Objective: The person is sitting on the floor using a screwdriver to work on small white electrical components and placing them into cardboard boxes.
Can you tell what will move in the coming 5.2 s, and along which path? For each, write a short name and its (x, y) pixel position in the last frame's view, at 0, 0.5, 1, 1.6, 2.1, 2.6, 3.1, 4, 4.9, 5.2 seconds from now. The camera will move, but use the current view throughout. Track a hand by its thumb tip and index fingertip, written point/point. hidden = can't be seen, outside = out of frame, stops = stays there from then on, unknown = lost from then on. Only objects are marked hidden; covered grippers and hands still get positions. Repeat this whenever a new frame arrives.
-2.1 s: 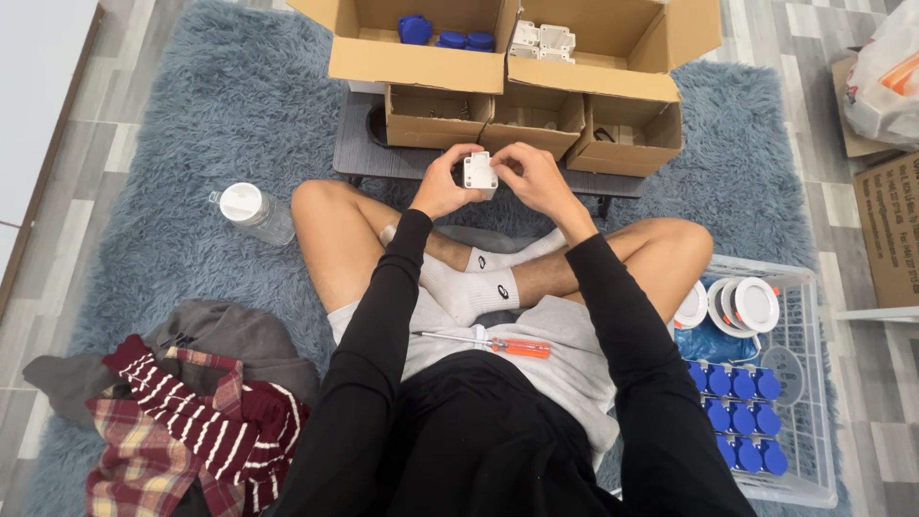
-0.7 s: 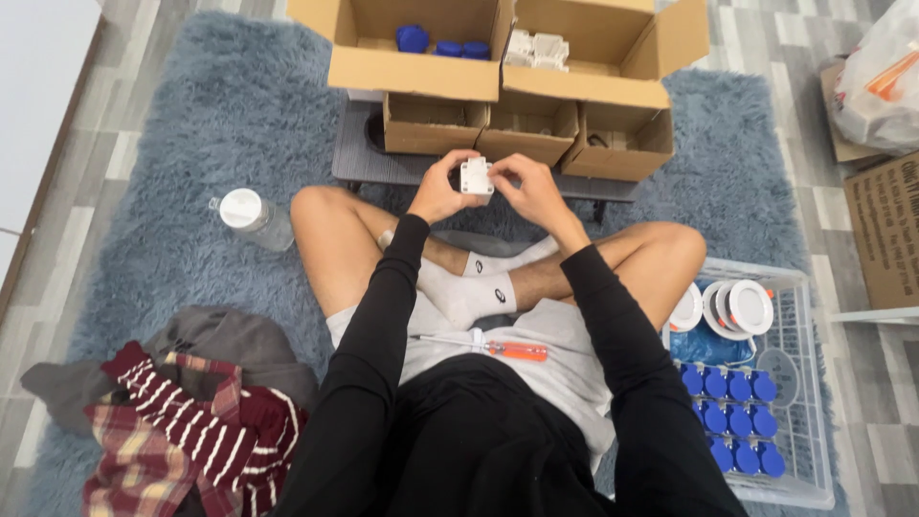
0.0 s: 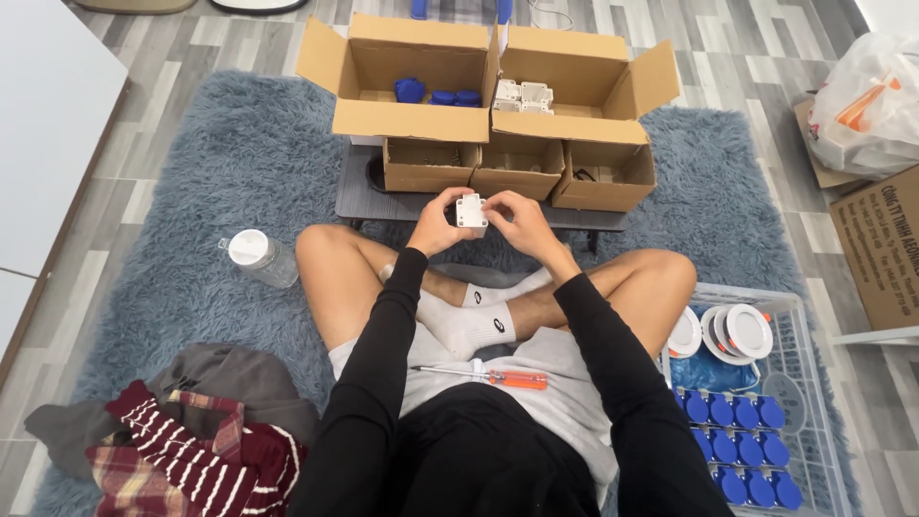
white plastic socket housing: (470, 211) (462, 225) (478, 229) (477, 237) (488, 232) (481, 238) (481, 242) (481, 243) (577, 56) (560, 80)
left hand: (477, 238)/(472, 191) (457, 218)/(459, 201) (483, 252)/(478, 222) (461, 223)/(473, 216) (488, 254)/(485, 214) (481, 254)/(480, 228) (479, 256)/(475, 225) (479, 263)/(473, 228) (486, 272)/(487, 254) (485, 274)/(485, 258)
right hand: (488, 214)/(485, 209) (509, 215)/(503, 212) (502, 219)/(485, 212) (481, 254)/(477, 220) (493, 240)/(490, 218) (487, 244)/(490, 222) (490, 240)/(490, 229) (485, 254)/(485, 224) (569, 64)/(589, 45) (549, 87)/(570, 73)

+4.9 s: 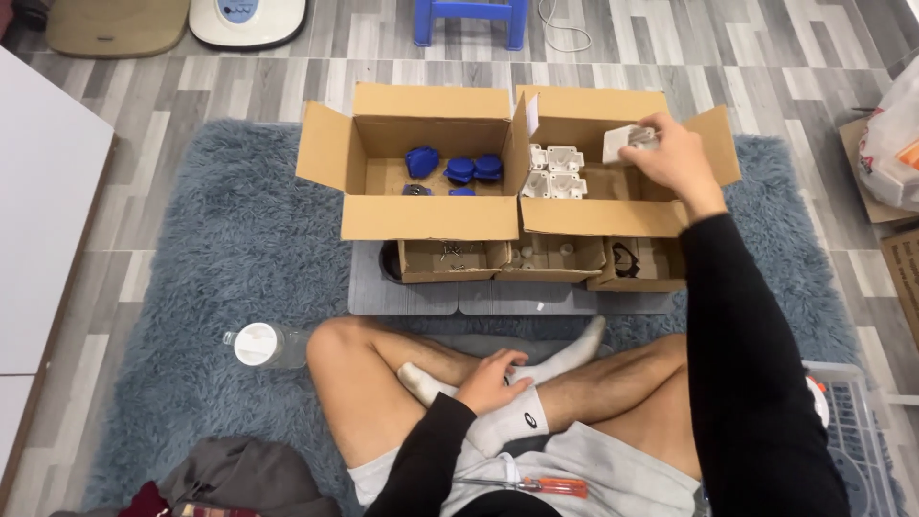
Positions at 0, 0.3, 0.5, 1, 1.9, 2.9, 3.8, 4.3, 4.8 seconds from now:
white plastic socket housing: (626, 144) (601, 155) (598, 160) (585, 160) stops
orange-handled screwdriver: (526, 484) (526, 484) (526, 484) (533, 488) (524, 456) (541, 443) (549, 440) (644, 434) (648, 448)
left hand: (528, 383)/(526, 358) (526, 387)/(524, 363) (528, 389)/(528, 368) (540, 507)/(540, 499) (529, 489)/(536, 468) (467, 352)/(460, 329) (453, 287)/(465, 280) (418, 341)/(431, 327) (403, 384)/(399, 386)
right hand: (616, 152)/(638, 126) (588, 163)/(611, 143) (585, 165)/(613, 153) (618, 340)/(618, 299) (556, 490)/(562, 481) (570, 475)/(586, 475) (576, 464)/(596, 465) (647, 454)/(659, 471) (642, 461)/(658, 449)

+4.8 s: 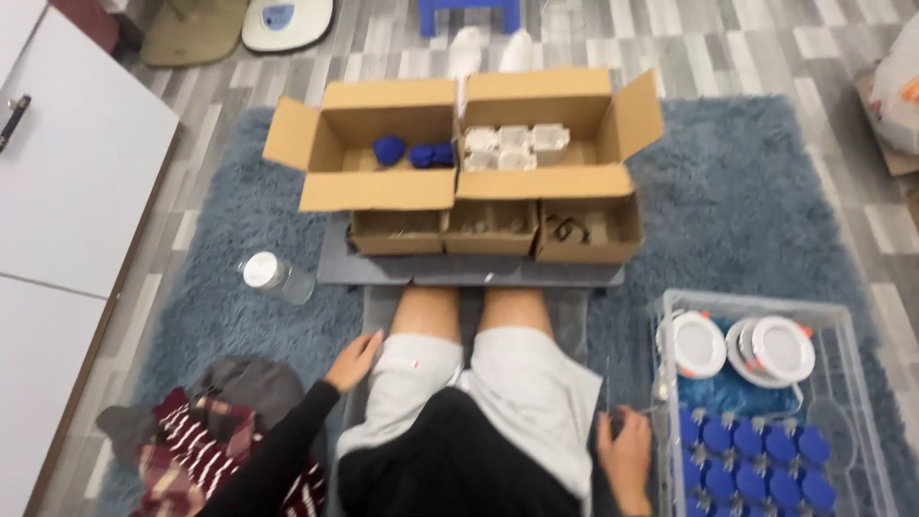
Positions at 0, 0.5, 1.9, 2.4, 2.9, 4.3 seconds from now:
orange-handled screwdriver: (612, 409) hidden hidden (564, 420) stops
left hand: (378, 337)/(381, 341) (394, 351)/(396, 350) (360, 299)/(356, 304) (360, 286)/(370, 297) (288, 325)/(304, 326) outside
right hand: (602, 420)/(620, 409) (581, 353)/(593, 352) (570, 286)/(579, 277) (562, 300)/(571, 295) (574, 294)/(579, 289) outside

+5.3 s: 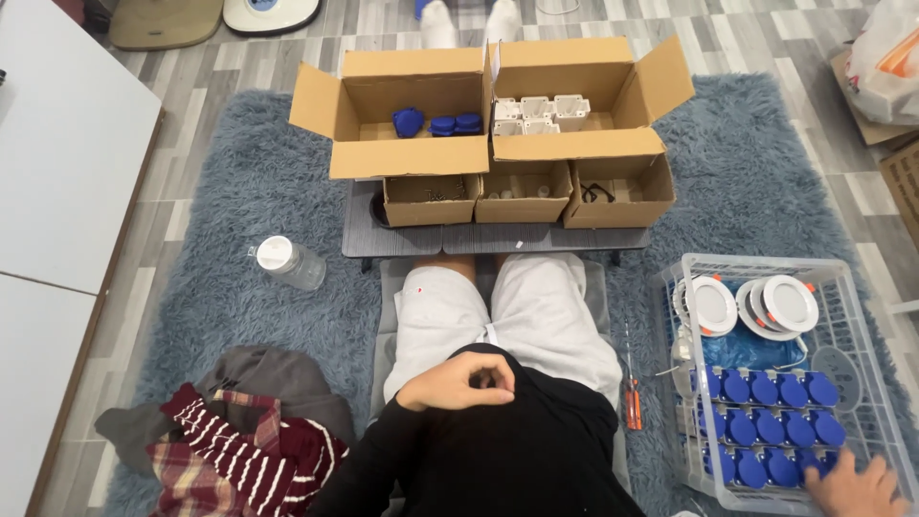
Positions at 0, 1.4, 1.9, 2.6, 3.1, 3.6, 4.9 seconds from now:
white socket with blue cap: (721, 467) (721, 467) (734, 448) (745, 440) (671, 304) (489, 282) (495, 260)
left hand: (508, 398)/(508, 395) (468, 238)/(485, 239) (470, 240)/(490, 245) (485, 272)/(495, 271) (503, 290)/(511, 276) (488, 299)/(481, 254) (482, 251)/(495, 240)
right hand: (807, 464)/(856, 447) (707, 461)/(750, 442) (711, 436)/(733, 427) (730, 418)/(743, 430) (699, 304)/(702, 306) (503, 287)/(504, 271) (481, 276)/(491, 236)

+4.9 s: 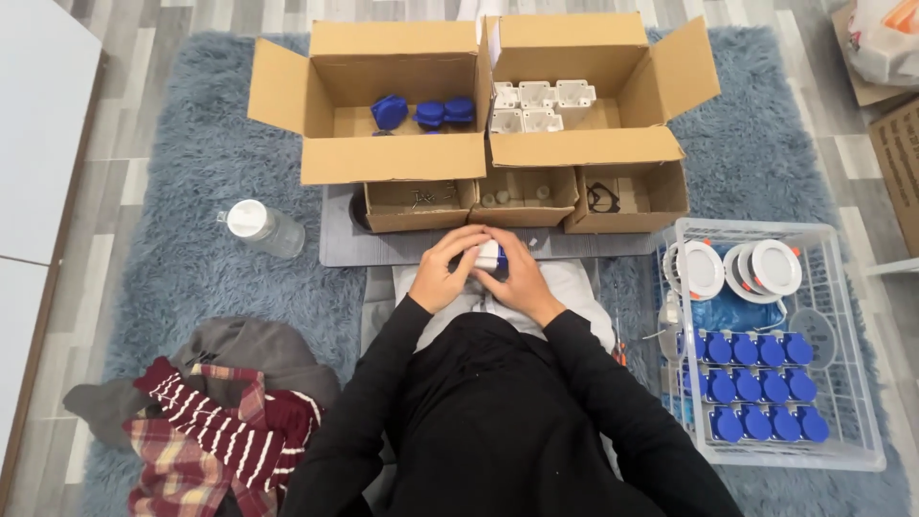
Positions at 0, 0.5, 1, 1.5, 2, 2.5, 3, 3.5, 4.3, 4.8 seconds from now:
left hand: (476, 250)/(490, 237) (487, 250)/(478, 245) (479, 255)/(491, 240) (498, 254)/(468, 252) (483, 251)/(479, 242) (476, 258)/(489, 246) (495, 247)/(484, 241) (480, 253)/(492, 247) (488, 251)/(492, 246) (507, 238)/(503, 233)

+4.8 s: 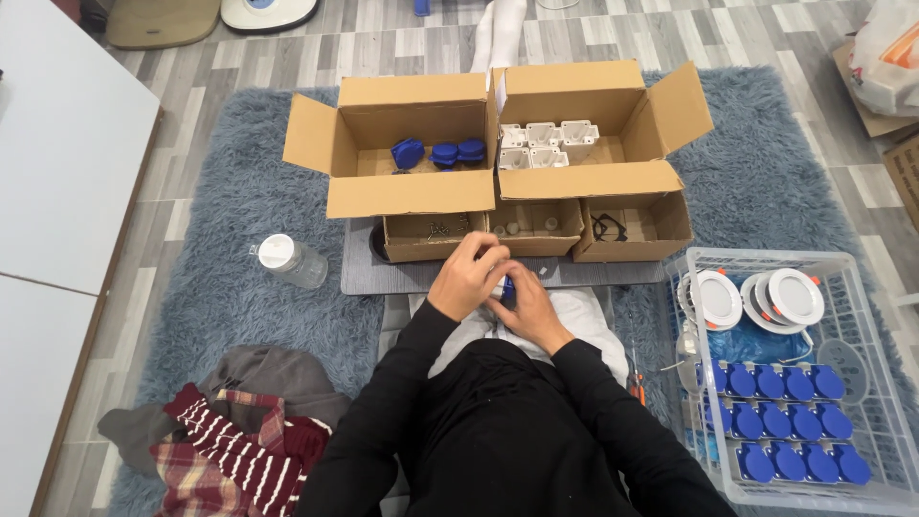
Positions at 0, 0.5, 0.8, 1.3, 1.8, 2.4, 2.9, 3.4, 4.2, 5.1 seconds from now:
orange-handled screwdriver: (638, 373) (638, 373) (638, 373) (632, 373) (657, 361) (679, 324) (601, 307) (592, 298) (587, 299) (582, 306)
left hand: (513, 260)/(508, 255) (520, 266)/(514, 263) (509, 285)/(501, 272) (509, 284)/(495, 267) (506, 286)/(496, 270) (506, 287)/(498, 263) stops
right hand: (483, 299)/(497, 264) (485, 302)/(501, 270) (500, 307)/(515, 264) (627, 388)/(633, 375) (655, 376)/(665, 360) (717, 329)/(716, 320) (663, 303)/(658, 299) (655, 297)/(646, 294) (639, 294)/(626, 297) (624, 297)/(610, 301)

